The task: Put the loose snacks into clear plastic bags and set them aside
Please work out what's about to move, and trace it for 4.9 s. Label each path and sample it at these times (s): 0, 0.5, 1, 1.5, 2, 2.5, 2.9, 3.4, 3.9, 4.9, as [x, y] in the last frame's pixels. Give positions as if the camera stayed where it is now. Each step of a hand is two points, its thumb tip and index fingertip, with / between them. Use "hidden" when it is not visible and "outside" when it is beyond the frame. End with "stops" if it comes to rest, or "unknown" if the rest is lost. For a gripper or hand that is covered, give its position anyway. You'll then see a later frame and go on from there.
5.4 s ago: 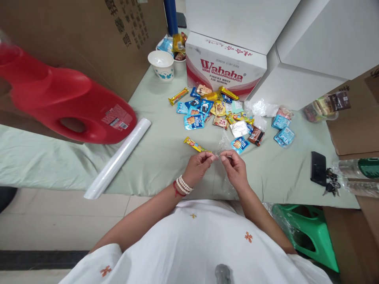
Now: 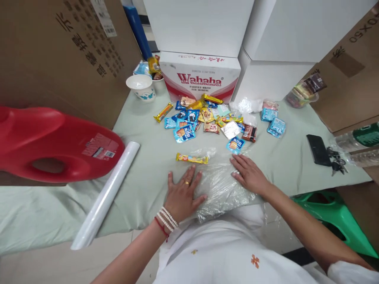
light blue snack packets: [185, 133] [179, 135] [187, 129] [190, 131] [172, 127] [170, 121] [169, 128] [211, 129] [243, 163] [224, 180]
right hand: [233, 174]/[229, 162] [182, 132]/[179, 127] [186, 130]/[187, 124] [188, 136]/[190, 129] [176, 130]/[176, 128] [172, 123]/[171, 120] [173, 130]/[171, 126] [207, 132]/[207, 130] [240, 168]/[239, 164] [228, 185]/[225, 180]

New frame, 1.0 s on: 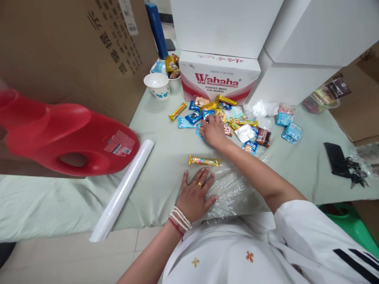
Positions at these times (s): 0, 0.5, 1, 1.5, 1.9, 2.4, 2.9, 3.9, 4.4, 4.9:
clear plastic wrap sheet: [231, 192] [230, 191] [229, 190] [228, 190] [230, 190] [235, 191] [236, 187] [238, 193] [239, 189] [239, 187]
light blue snack packets: [201, 130] [203, 133] [186, 128] [184, 122] [183, 129] [230, 133] [258, 169] [237, 185] [238, 184] [243, 183]
left hand: [216, 196]/[215, 176] [215, 195]/[215, 176] [216, 195]/[215, 177] [216, 195]/[215, 177] [216, 195]/[215, 177] [216, 199]/[214, 178] [218, 199]/[211, 175] [217, 202]/[215, 177] [214, 202]/[214, 179] [209, 213]/[217, 210]
right hand: [201, 132]/[201, 126] [202, 138]/[204, 131] [190, 131]/[190, 129] [186, 124]/[185, 121] [187, 131]/[185, 126] [226, 137]/[224, 134] [256, 175]/[254, 169] [241, 191]/[238, 185] [243, 189]/[236, 172] [269, 206]/[261, 205]

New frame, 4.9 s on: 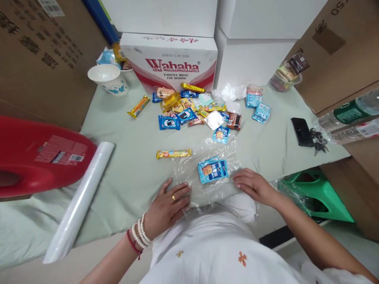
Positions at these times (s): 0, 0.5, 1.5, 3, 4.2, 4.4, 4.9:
clear plastic wrap sheet: [210, 174] [205, 166] [208, 167] [210, 165] [261, 124] [250, 115] hidden
light blue snack packets: [213, 170] [213, 170] [210, 168] [210, 165] [261, 122] [250, 113] [245, 118]
left hand: [182, 205]/[191, 200] [172, 172]/[164, 164] [191, 182]/[200, 179] [210, 165]/[206, 163] [192, 186]/[200, 182] [166, 196]/[173, 191] [149, 211]/[156, 206]
right hand: [239, 185]/[232, 186] [227, 152]/[225, 149] [218, 177]/[205, 175] [215, 162]/[213, 165] [266, 123]/[268, 116] [257, 112]/[255, 109] [237, 104]/[236, 104]

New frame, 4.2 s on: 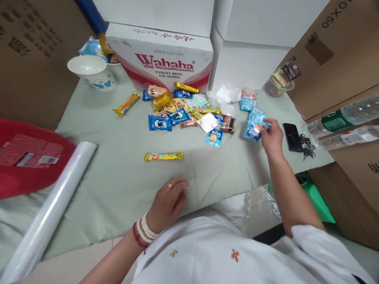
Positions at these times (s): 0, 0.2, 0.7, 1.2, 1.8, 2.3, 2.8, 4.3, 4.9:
clear plastic wrap sheet: [255, 129] [245, 119] hidden hidden [245, 120] stops
light blue snack packets: [255, 129] [245, 119] [242, 122] stops
clear plastic wrap sheet: [208, 122] [208, 122] [208, 122] [208, 122] [199, 143] [191, 165] [189, 173] [195, 177] [189, 176]
left hand: [181, 193]/[191, 188] [153, 202]/[161, 197] [134, 219]/[142, 214] [145, 216]/[155, 212] [165, 184]/[167, 178] [192, 177]/[192, 179] [190, 181]/[186, 184] [180, 170]/[176, 172] [155, 164]/[157, 165]
right hand: [260, 128]/[262, 121] [251, 116]/[250, 113] [232, 107]/[231, 107] [228, 101]/[225, 100] [203, 139]/[203, 140] [194, 165]/[203, 162] [198, 174]/[200, 172] [207, 176]/[208, 170] [224, 166]/[229, 164]

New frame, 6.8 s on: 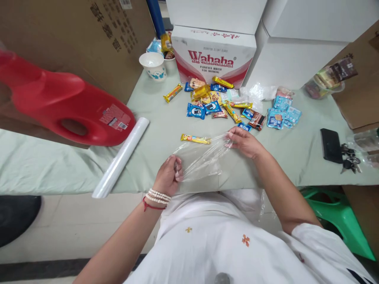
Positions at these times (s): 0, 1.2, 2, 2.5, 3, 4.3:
clear plastic wrap sheet: [204, 158] [215, 160] [220, 160] [224, 163] [224, 162] [222, 167]
dark blue cookie packets: [204, 110] [204, 110] [204, 110] [204, 110] [203, 110] [214, 160]
left hand: [180, 154]/[179, 163] [192, 174]/[191, 178] [196, 160]/[204, 155] [194, 181]/[206, 157] [195, 177]/[206, 157] [203, 174]/[207, 150]
right hand: [227, 137]/[231, 138] [239, 147]/[240, 150] [241, 165]/[236, 163] [241, 132]/[232, 130] [215, 112]/[214, 108] [219, 165]/[213, 156]

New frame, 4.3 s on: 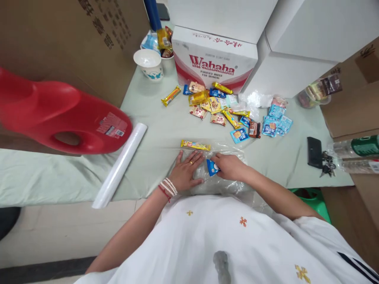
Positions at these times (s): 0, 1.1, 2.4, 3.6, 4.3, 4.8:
clear plastic wrap sheet: [220, 174] [215, 170] [213, 162] [220, 165] [210, 163] [219, 160]
dark blue cookie packets: [213, 166] [214, 165] [214, 165] [218, 165] [210, 164] [218, 161]
left hand: [203, 180]/[206, 157] [193, 186]/[200, 176] [193, 158]/[187, 146] [213, 162]/[218, 160] [202, 168]/[207, 161] [217, 168]/[220, 164]
right hand: [218, 172]/[212, 163] [233, 161]/[232, 164] [214, 144]/[212, 143] [225, 167]/[221, 161] [212, 153]/[212, 155] [224, 156]/[219, 152]

